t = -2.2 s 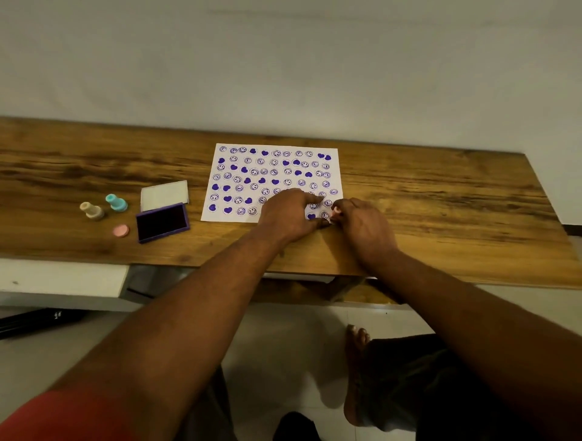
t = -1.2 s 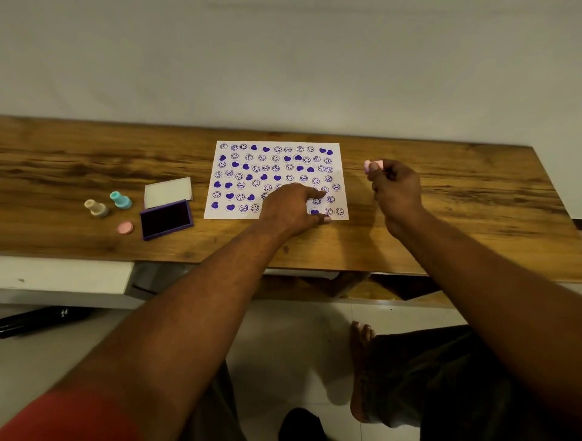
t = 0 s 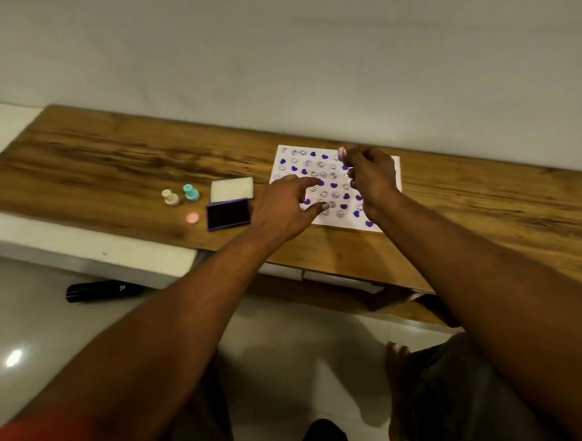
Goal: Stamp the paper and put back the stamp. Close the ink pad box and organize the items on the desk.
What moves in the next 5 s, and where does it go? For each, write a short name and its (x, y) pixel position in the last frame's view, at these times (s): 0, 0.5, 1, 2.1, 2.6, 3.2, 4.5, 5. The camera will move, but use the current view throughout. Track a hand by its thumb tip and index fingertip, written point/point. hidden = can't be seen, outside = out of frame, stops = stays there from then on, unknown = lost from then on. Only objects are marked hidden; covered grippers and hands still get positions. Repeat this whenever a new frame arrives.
pink stamp: (343, 154) (185, 192) (153, 211) (163, 209) (156, 207) stops
purple ink pad box with white lid: (230, 207) (230, 207) (230, 207) (230, 207) (227, 205) (224, 206) (218, 211) (219, 212)
left hand: (329, 200)/(317, 175) (203, 215)/(189, 207) (187, 218)/(178, 212) (187, 213)/(176, 207) (220, 227)/(193, 236) (221, 224)/(194, 234) stops
right hand: (344, 150)/(342, 155) (200, 192)/(205, 185) (177, 207)/(182, 202) (227, 182)/(233, 168) (240, 185)/(247, 174) (237, 187)/(243, 180) (230, 226)/(226, 214) (227, 228)/(218, 213)

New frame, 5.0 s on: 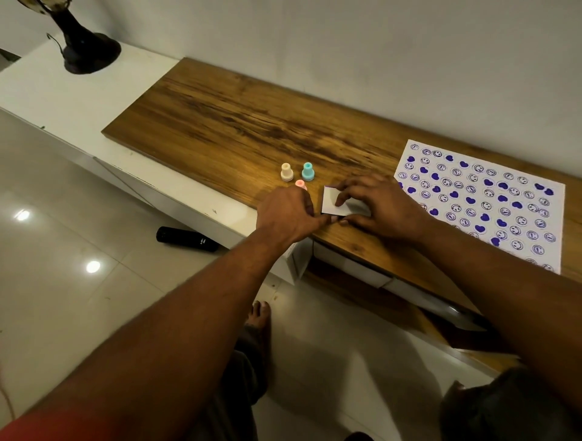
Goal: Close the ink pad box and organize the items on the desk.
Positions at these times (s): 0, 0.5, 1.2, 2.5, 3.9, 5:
purple ink pad box with white lid: (342, 202) (342, 203) (343, 202) (339, 196) (361, 140) (361, 130)
left hand: (336, 212)/(307, 215) (333, 199)/(314, 207) (331, 197)/(314, 201) (308, 166)/(305, 193) (287, 145)/(293, 167) (292, 142)/(299, 165)
right hand: (342, 219)/(336, 202) (338, 219)/(331, 195) (334, 219)/(332, 191) (330, 191)/(370, 166) (359, 164)/(370, 122) (321, 179)/(304, 155)

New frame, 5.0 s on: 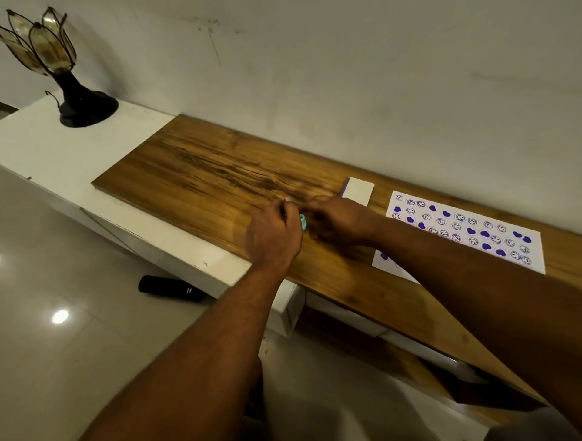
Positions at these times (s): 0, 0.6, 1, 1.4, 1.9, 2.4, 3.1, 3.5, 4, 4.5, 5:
teal stamp: (303, 222) (305, 200) (335, 172) (331, 172) (331, 172) (338, 167) stops
cream stamp: (280, 222) (280, 222) (280, 222) (280, 222) (280, 222) (280, 222) (280, 222) (279, 219) (330, 177) stops
left hand: (286, 198)/(292, 218) (274, 199)/(285, 219) (275, 197)/(285, 216) (276, 197)/(286, 217) (277, 197)/(287, 217) (274, 194)/(285, 215) (249, 188)/(267, 204) (235, 199)/(253, 208) (239, 199)/(255, 207) (241, 198)/(254, 207) (245, 198)/(262, 210)
right hand: (313, 231)/(296, 207) (303, 204)/(300, 188) (336, 178)/(339, 167) (332, 192)/(352, 167) (336, 197)/(356, 162) (334, 171)/(339, 164) (325, 162)/(334, 147) (276, 221)/(274, 211) (327, 180)/(337, 171) (327, 176)/(344, 164) (289, 238)/(290, 219)

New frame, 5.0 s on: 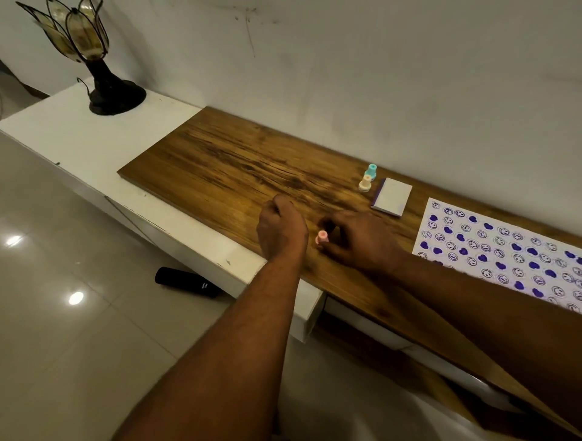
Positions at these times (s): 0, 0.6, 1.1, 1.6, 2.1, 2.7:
pink stamp: (322, 238) (363, 193) stops
left hand: (275, 197)/(291, 210) (280, 197)/(298, 211) (365, 224)/(358, 220) (379, 226)/(370, 211) (374, 225)/(363, 208) (431, 265)/(413, 239)
right hand: (318, 242)/(319, 222) (355, 193)/(368, 188) (455, 247)/(467, 237) (539, 265)/(549, 255) (549, 266)/(559, 259) (540, 292)/(560, 265)

